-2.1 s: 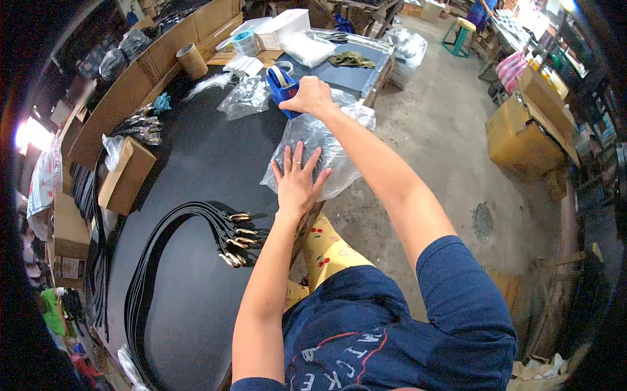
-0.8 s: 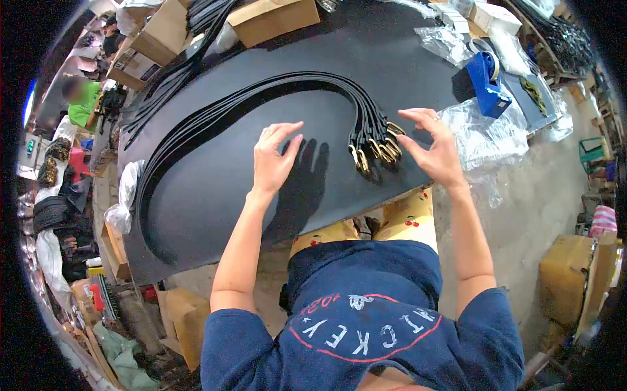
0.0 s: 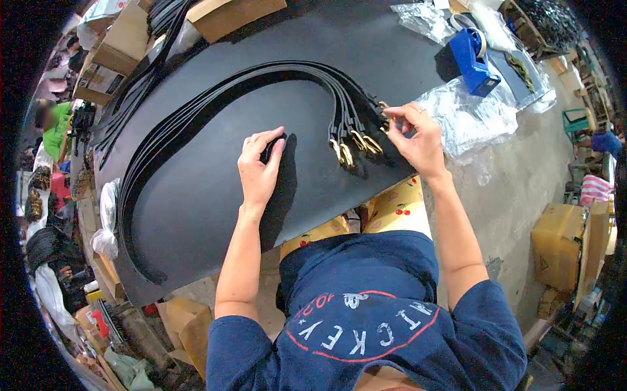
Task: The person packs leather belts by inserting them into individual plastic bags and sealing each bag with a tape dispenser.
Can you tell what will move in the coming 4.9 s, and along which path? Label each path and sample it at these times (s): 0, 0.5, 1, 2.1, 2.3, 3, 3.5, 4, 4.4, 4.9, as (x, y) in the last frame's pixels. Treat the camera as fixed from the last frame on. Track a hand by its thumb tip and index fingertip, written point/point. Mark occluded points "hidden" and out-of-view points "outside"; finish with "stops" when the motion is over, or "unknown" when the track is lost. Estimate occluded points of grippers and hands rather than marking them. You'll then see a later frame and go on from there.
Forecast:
bunch of black belts with gold buckles: (220, 84) (220, 86) (201, 98) (169, 125) (170, 124) (170, 124) (172, 123) (197, 103) (202, 99) (203, 89)
left hand: (281, 143)/(279, 130) (281, 143)/(279, 130) (282, 142)/(280, 130) (280, 144)/(276, 132) (279, 144)/(269, 124) (278, 144)/(260, 118) (277, 144)/(263, 123) (274, 141)/(266, 117) (221, 108)/(194, 81) (181, 112)/(174, 102)
right hand: (391, 126)/(387, 114) (370, 148)/(384, 118) (338, 167)/(362, 119) (346, 147)/(369, 107) (344, 148)/(369, 108) (345, 147)/(363, 110) (342, 147)/(383, 106) (346, 154)/(393, 103) (349, 150)/(378, 100) (344, 105)/(348, 62)

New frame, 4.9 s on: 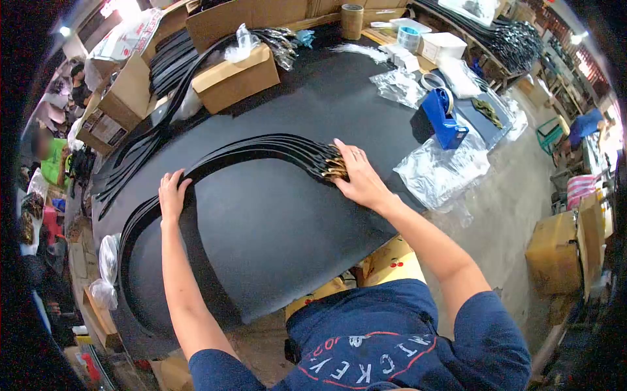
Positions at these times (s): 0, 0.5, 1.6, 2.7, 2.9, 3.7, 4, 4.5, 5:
bunch of black belts with gold buckles: (208, 159) (204, 160) (185, 172) stops
black belt with gold buckle: hidden hidden hidden hidden hidden hidden (174, 192) (167, 203) (150, 228)
small clear plastic bag: hidden (397, 88) (363, 105) (261, 166) (247, 182) (210, 194) (206, 195) (204, 193) (197, 196)
left hand: (188, 180)/(181, 169) (185, 184)/(176, 171) (183, 183)/(173, 169) (267, 189)/(275, 185) (262, 201)/(271, 199) (221, 201)/(232, 195) (215, 202)/(227, 195) (222, 202)/(227, 196) (212, 203)/(217, 203)
right hand: (337, 178)/(338, 140) (383, 105)/(388, 97) (366, 100)/(368, 103) (274, 202)/(278, 174) (288, 190)/(279, 185) (324, 164)/(301, 171) (318, 164)/(305, 172) (288, 208)/(278, 207) (239, 215)/(233, 207)

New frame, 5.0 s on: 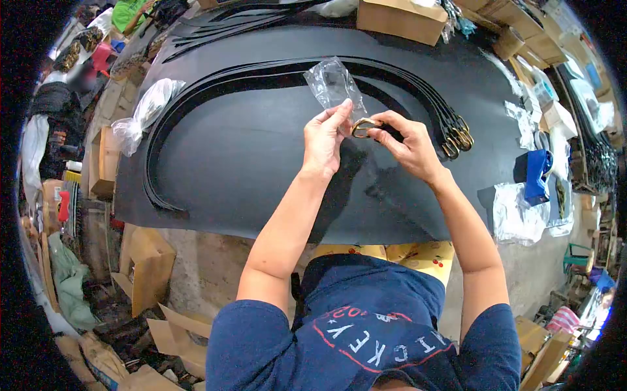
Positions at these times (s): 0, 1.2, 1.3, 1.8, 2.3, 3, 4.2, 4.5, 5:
black belt with gold buckle: (257, 84) (254, 88) (255, 87) (265, 83) (270, 81) (273, 80) (291, 76) (324, 77) (329, 77)
small clear plastic bag: (333, 86) (328, 82) (331, 81) (337, 85) (337, 90) (343, 97) (438, 101) (484, 118) (476, 129)
left hand: (347, 103)/(347, 107) (349, 102)/(357, 99) (353, 103)/(362, 100) (372, 115)/(376, 109) (378, 123)/(374, 102) (382, 128)/(374, 96) (441, 154)/(435, 129) (464, 150)/(468, 140) (464, 148)/(463, 143)
right hand: (375, 132)/(372, 122) (376, 118)/(386, 101) (378, 119)/(394, 94) (394, 125)/(404, 92) (406, 135)/(407, 108) (402, 137)/(404, 94) (443, 136)/(440, 132) (478, 153)/(476, 147) (473, 162)/(472, 153)

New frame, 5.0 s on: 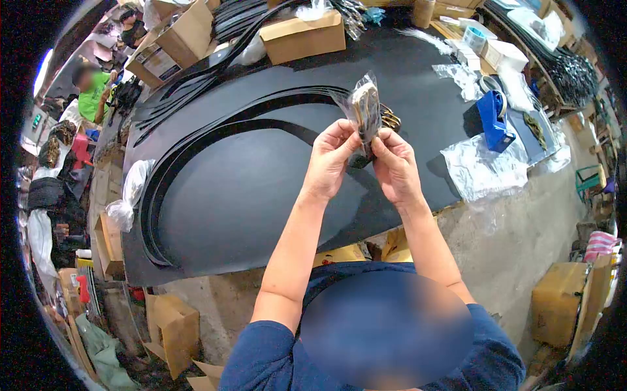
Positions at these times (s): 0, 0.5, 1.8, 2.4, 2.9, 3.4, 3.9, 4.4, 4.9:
black belt with gold buckle: (218, 132) (285, 123) (286, 126) (275, 124) (273, 122) (278, 122) (282, 122) (268, 123) (267, 129)
small clear plastic bag: (363, 109) (404, 156) (433, 180) (443, 181) (443, 180) (443, 181) (444, 181) (443, 181) (444, 170)
strip of clear tape: hidden hidden hidden hidden (502, 129) (508, 138) (509, 146) (506, 142) (463, 173)
left hand: (357, 133)/(357, 128) (398, 157)/(404, 152) (417, 172)/(418, 166) stops
right hand: (374, 140)/(371, 133) (395, 155)/(388, 134) (429, 185)/(433, 176) (509, 129)/(508, 135) (510, 129)/(508, 132) (518, 144)/(513, 142) (514, 147)/(509, 150) (508, 145)/(505, 148) (474, 171)/(468, 178)

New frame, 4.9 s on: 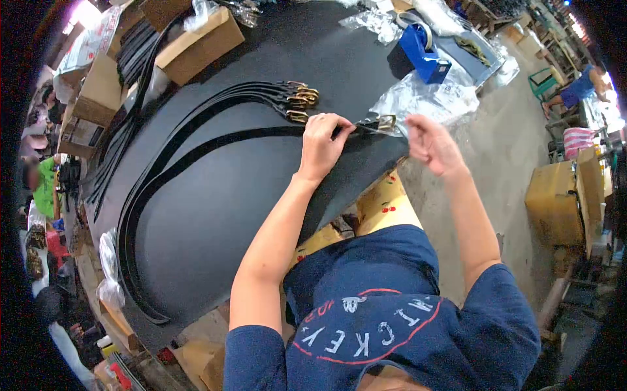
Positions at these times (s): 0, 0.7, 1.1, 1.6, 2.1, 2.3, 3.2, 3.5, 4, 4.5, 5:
black belt with gold buckle: (184, 159) (183, 163) (185, 163) (186, 161) (188, 159) (188, 157) (162, 183) (161, 182) (164, 172) (172, 149) (173, 146)
small clear plastic bag: (380, 125) (380, 124) (381, 123) (380, 125) (381, 122) (381, 119) (400, 138) (405, 119) (393, 158) (343, 167) (301, 176)
strip of clear tape: (402, 120) (354, 129) hidden hidden hidden hidden hidden hidden hidden hidden hidden
left hand: (350, 128)/(346, 126) (348, 133)/(348, 121) (350, 135)/(352, 124) (351, 133)/(351, 127) (349, 127)/(350, 119) (350, 125)/(352, 117) (347, 134)/(353, 140) (357, 118)/(362, 138) (344, 146)/(343, 145) (307, 154)/(306, 147) (281, 106)/(285, 97)
right hand: (414, 114)/(410, 124) (361, 125)/(360, 136) (359, 126)/(359, 137) (360, 137)/(357, 139) (363, 134)/(376, 130) (361, 132)/(376, 129) (344, 144)/(350, 122) (360, 131)/(365, 125) (352, 172)/(346, 143) (381, 140)/(372, 133) (387, 71)/(385, 62)

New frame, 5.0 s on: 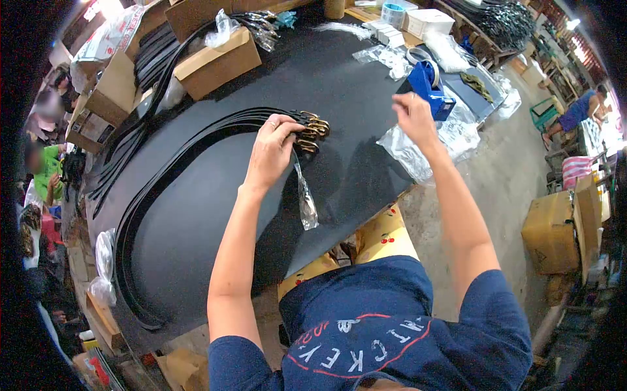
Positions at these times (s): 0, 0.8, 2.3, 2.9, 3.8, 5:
black belt with gold buckle: (184, 159) (178, 161) (148, 196) stops
black belt with gold buckle: hidden hidden hidden (150, 185) (137, 199) (146, 188)
small clear plastic bag: hidden (371, 55) (238, 128) (205, 133) (174, 152) (182, 142)
left hand: (294, 135)/(299, 127) (275, 133)/(275, 125) (256, 132)/(262, 133) (221, 133)/(229, 132) (180, 142)/(189, 138) (202, 138)/(204, 129)
right hand: (395, 108)/(394, 99) (386, 57)/(389, 62) (295, 128)/(287, 127) (300, 136)/(284, 139) (220, 138)/(226, 130) (243, 132)/(239, 120)

